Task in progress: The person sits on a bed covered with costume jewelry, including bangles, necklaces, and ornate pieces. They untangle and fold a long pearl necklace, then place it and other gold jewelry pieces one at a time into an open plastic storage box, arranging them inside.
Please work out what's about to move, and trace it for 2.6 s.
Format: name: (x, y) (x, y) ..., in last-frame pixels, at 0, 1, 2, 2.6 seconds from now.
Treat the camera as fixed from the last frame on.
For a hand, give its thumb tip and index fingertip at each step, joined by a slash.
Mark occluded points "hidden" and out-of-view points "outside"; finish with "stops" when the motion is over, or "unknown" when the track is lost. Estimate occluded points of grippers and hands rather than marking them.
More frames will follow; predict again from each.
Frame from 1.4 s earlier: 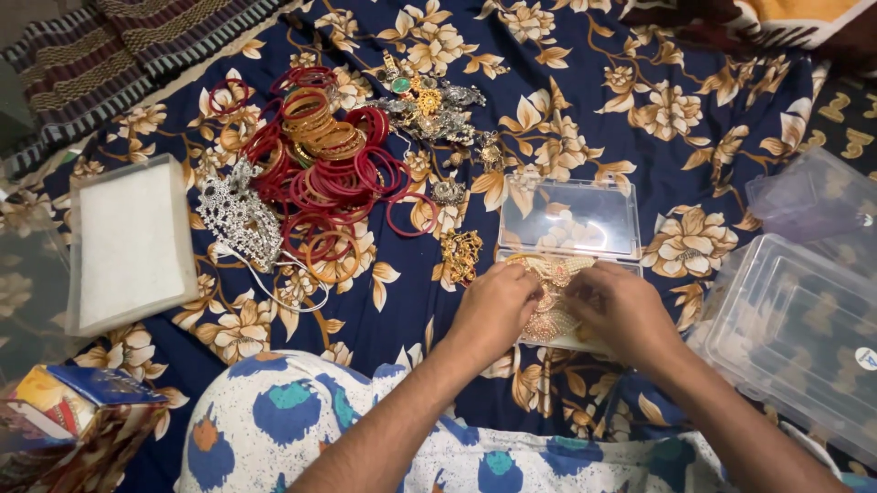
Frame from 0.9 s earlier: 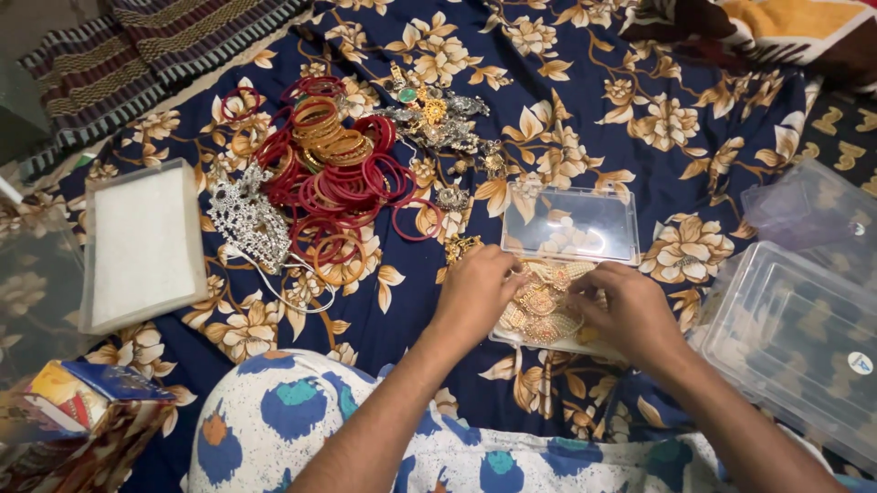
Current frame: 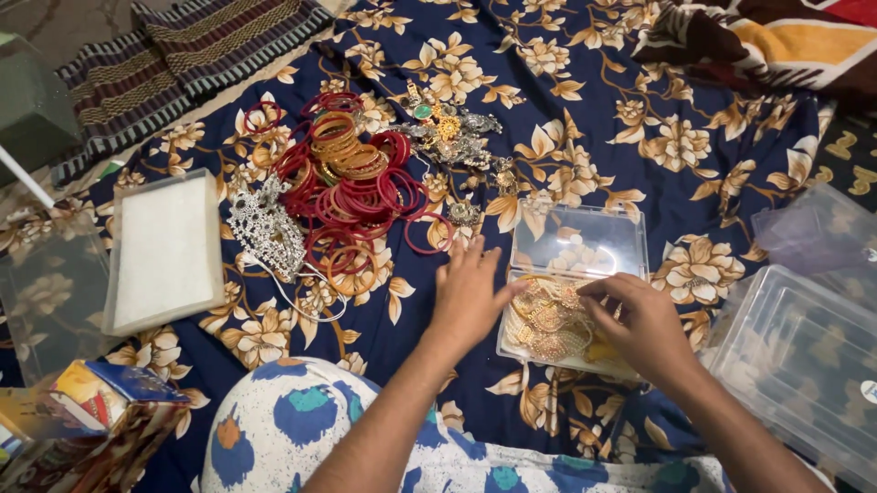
left hand: (523, 284)/(495, 249) (547, 325)/(499, 259) (495, 272)/(459, 201) (467, 196)/(430, 169)
right hand: (587, 305)/(581, 293) (586, 313)/(581, 300) (651, 259)/(645, 251) (631, 268)/(629, 259)

